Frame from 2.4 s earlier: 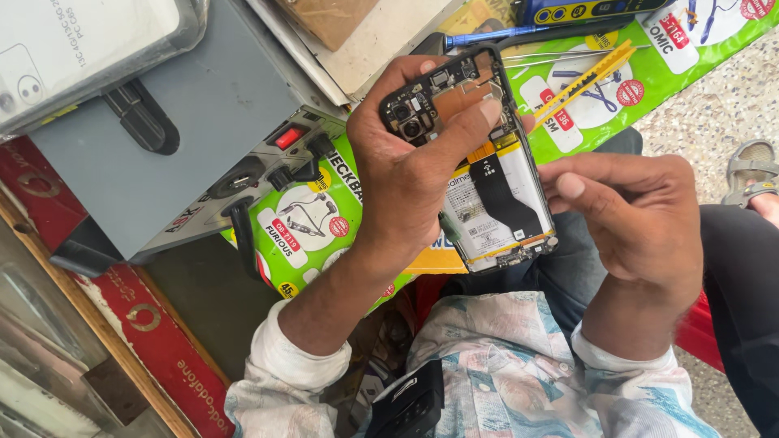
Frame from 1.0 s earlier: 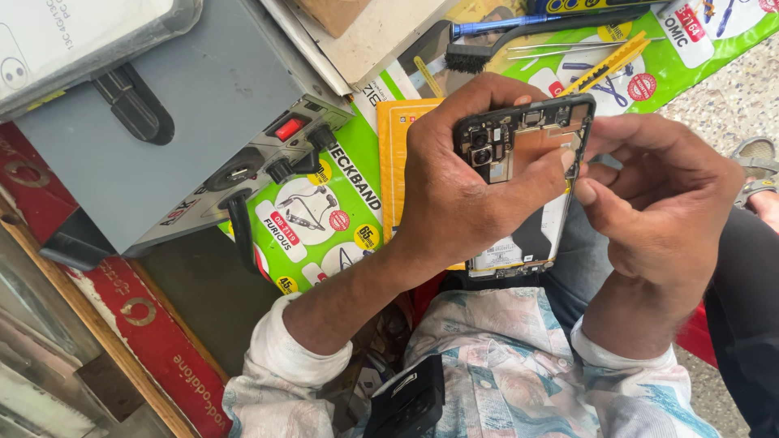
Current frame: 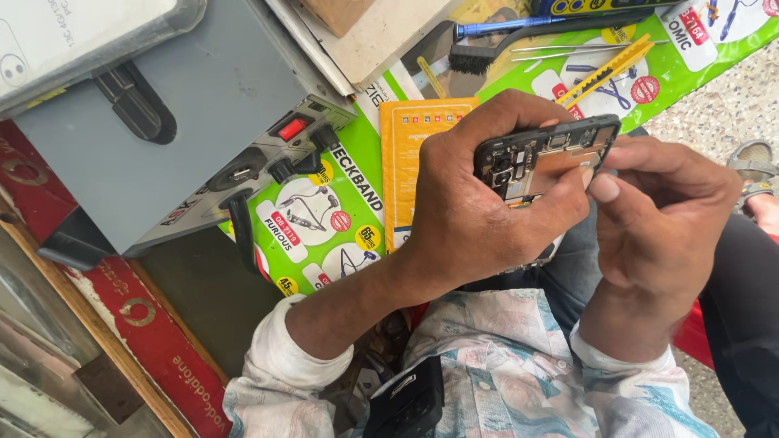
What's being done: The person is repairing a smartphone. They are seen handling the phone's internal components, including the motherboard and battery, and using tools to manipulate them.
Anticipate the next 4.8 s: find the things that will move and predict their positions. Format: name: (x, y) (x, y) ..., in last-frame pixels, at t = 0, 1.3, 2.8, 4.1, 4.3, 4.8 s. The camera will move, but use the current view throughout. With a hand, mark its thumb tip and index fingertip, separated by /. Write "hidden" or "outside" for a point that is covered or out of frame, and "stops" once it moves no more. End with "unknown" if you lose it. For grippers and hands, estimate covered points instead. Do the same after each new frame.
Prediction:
opened smartphone with replacement screen: (533, 197) (532, 202) (527, 204) (522, 199) stops
left hand: (582, 176)/(563, 145) (580, 177)/(561, 147) (572, 172)/(544, 136) (566, 165)/(538, 137) (556, 162)/(533, 130) (568, 178)/(542, 142)
right hand: (602, 181)/(616, 154) (602, 167)/(615, 162) (619, 185)/(612, 164) (590, 180)/(591, 170) (593, 187)/(595, 170) (592, 190)/(607, 168)

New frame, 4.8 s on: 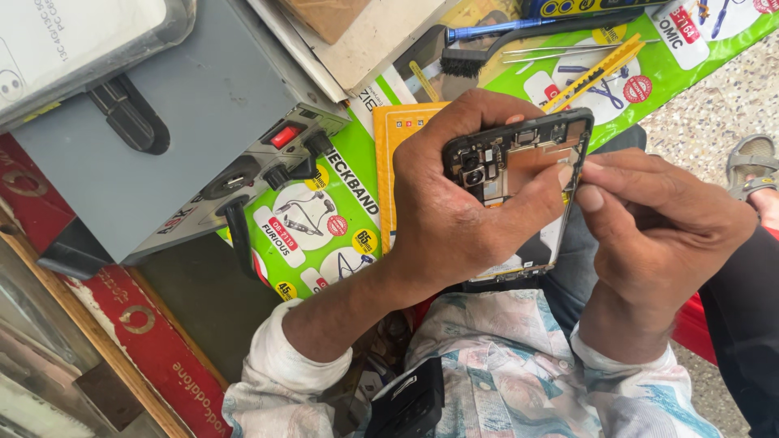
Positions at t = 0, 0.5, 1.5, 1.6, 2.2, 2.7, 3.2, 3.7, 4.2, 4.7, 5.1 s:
opened smartphone with replacement screen: (511, 202) (520, 195) (524, 194) (521, 192) (484, 153) (508, 131) (508, 148) (464, 149) (485, 117) (514, 90) (490, 78)
left hand: (559, 179)/(533, 144) (572, 180)/(552, 146) (571, 173)/(549, 142) (567, 164)/(544, 139) (511, 106)/(486, 82) (481, 93)/(473, 19) (515, 94)/(476, 43) (511, 76)/(432, 40) (516, 76)/(444, 6) (488, 50)/(488, 24) (449, 15)/(464, 5)
right hand: (585, 190)/(600, 168) (586, 178)/(603, 177) (591, 167)/(603, 175) (586, 159)/(598, 167) (535, 185)/(579, 104) (509, 243)/(555, 118) (584, 217)/(486, 123) (567, 142)/(509, 128) (536, 141)/(511, 115) (553, 122)/(530, 96) (539, 103)/(503, 79)

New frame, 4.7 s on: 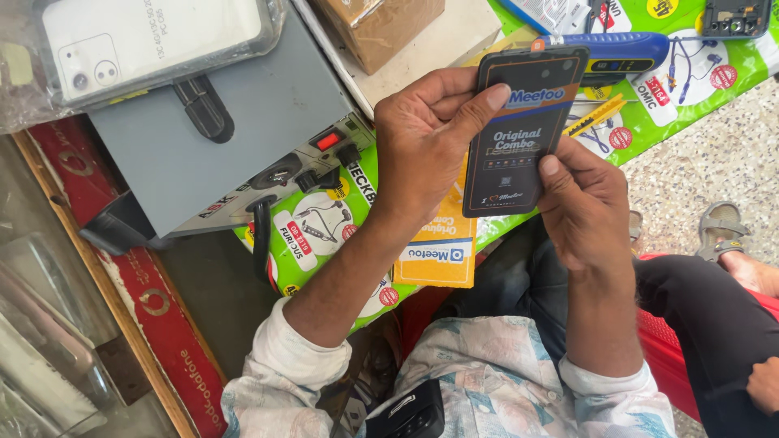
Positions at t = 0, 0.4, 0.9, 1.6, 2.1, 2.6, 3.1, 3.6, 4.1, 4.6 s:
opened smartphone with replacement screen: (519, 131) (499, 120) (506, 113) (557, 100) (564, 106) (549, 124) (542, 123) (531, 122) (541, 129) (591, 135)
left hand: (501, 95)/(501, 76) (470, 65)/(482, 60) (453, 61)/(495, 65) (561, 162)/(544, 69) (586, 170)/(556, 63) (531, 113)/(543, 83) (522, 107)/(537, 78) (508, 101)/(525, 78) (524, 136)/(533, 84) (591, 189)/(581, 103)
right hand: (549, 163)/(531, 139) (538, 145)/(507, 123) (545, 136)/(511, 115) (571, 141)/(544, 127) (573, 144)/(542, 134) (566, 137)/(536, 124) (561, 138)/(530, 114) (545, 142)/(519, 119) (556, 139)/(528, 122) (600, 167)/(552, 143)

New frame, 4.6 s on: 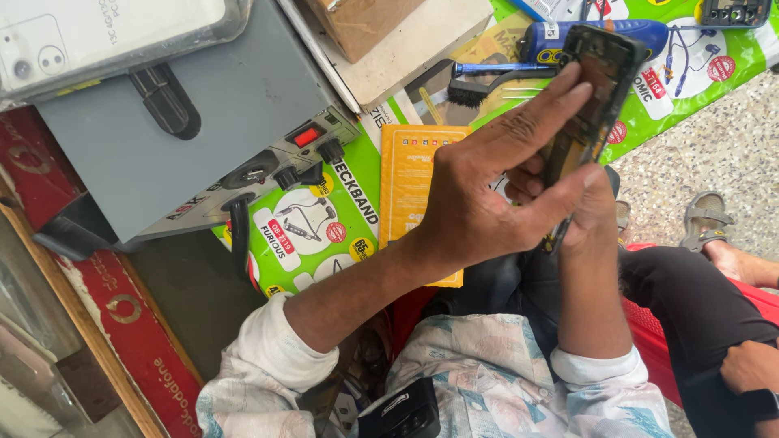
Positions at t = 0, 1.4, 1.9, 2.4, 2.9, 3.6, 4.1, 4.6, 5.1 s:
opened smartphone with replacement screen: (584, 128) (522, 226) (528, 234) (524, 230) (520, 225) (521, 223) (521, 227) (480, 175) (552, 139)
left hand: (584, 186)/(575, 95) (562, 201)/(554, 182) (571, 217)/(554, 199) (564, 210)/(551, 193) (563, 201)/(553, 183) (563, 200)/(550, 186) (565, 210)/(551, 189) (483, 148)/(470, 132) (488, 120)/(511, 41)
right hand: (593, 161)/(544, 136) (605, 223)/(600, 198) (594, 228)/(598, 216) (584, 220)/(585, 217) (583, 209)/(585, 207) (594, 220)/(589, 209) (590, 218)/(594, 214) (579, 226)/(483, 186) (541, 243)/(586, 182)

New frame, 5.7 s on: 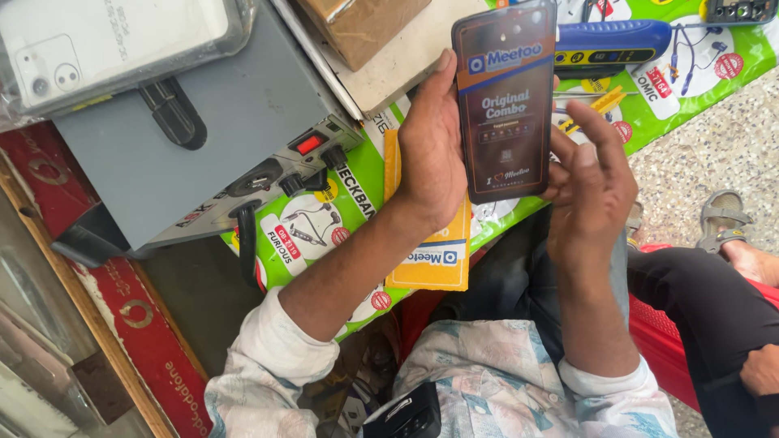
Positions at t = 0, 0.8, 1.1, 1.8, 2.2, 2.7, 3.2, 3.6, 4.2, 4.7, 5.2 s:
opened smartphone with replacement screen: (505, 105) (528, 128) (537, 129) (540, 129) (537, 128) (535, 127) (537, 128) (541, 129) (547, 133) stops
left hand: (440, 59)/(523, 66) (496, 92)/(540, 109) (496, 94)/(556, 110) (505, 95)/(558, 100) (499, 93)/(563, 104) (500, 93)/(555, 95) (501, 93)/(549, 99) (504, 97)/(546, 96) (520, 110)/(552, 107) (523, 115)/(552, 109) (525, 121)/(556, 111)
right hand: (579, 147)/(577, 108) (543, 182)/(552, 114) (549, 167)/(555, 102) (559, 159)/(556, 106) (579, 148)/(549, 110) (532, 180)/(555, 101) (524, 182)/(552, 106) (522, 180)/(556, 103) (516, 188)/(554, 110) stops

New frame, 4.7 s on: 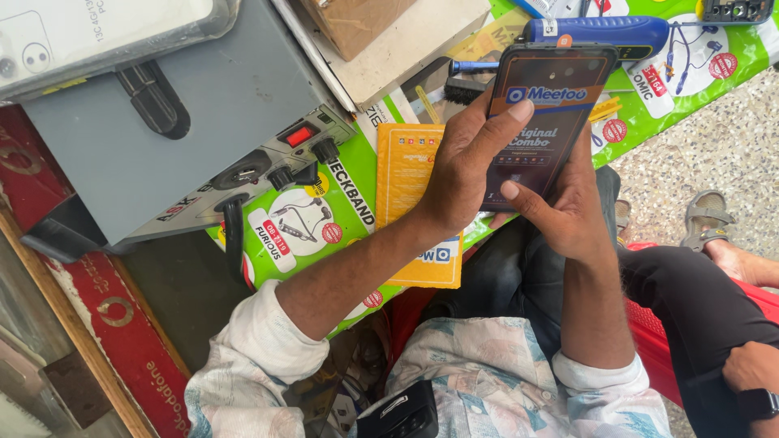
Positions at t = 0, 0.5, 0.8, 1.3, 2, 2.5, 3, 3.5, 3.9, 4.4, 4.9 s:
right hand: (507, 185)/(547, 99) (506, 185)/(545, 101) (505, 186)/(543, 105) (503, 188)/(539, 110) (506, 189)/(540, 103) (506, 188)/(541, 104) (506, 188)/(542, 104) (507, 187)/(542, 102) (508, 187)/(542, 102) (506, 186)/(539, 102) (506, 210)/(545, 98)

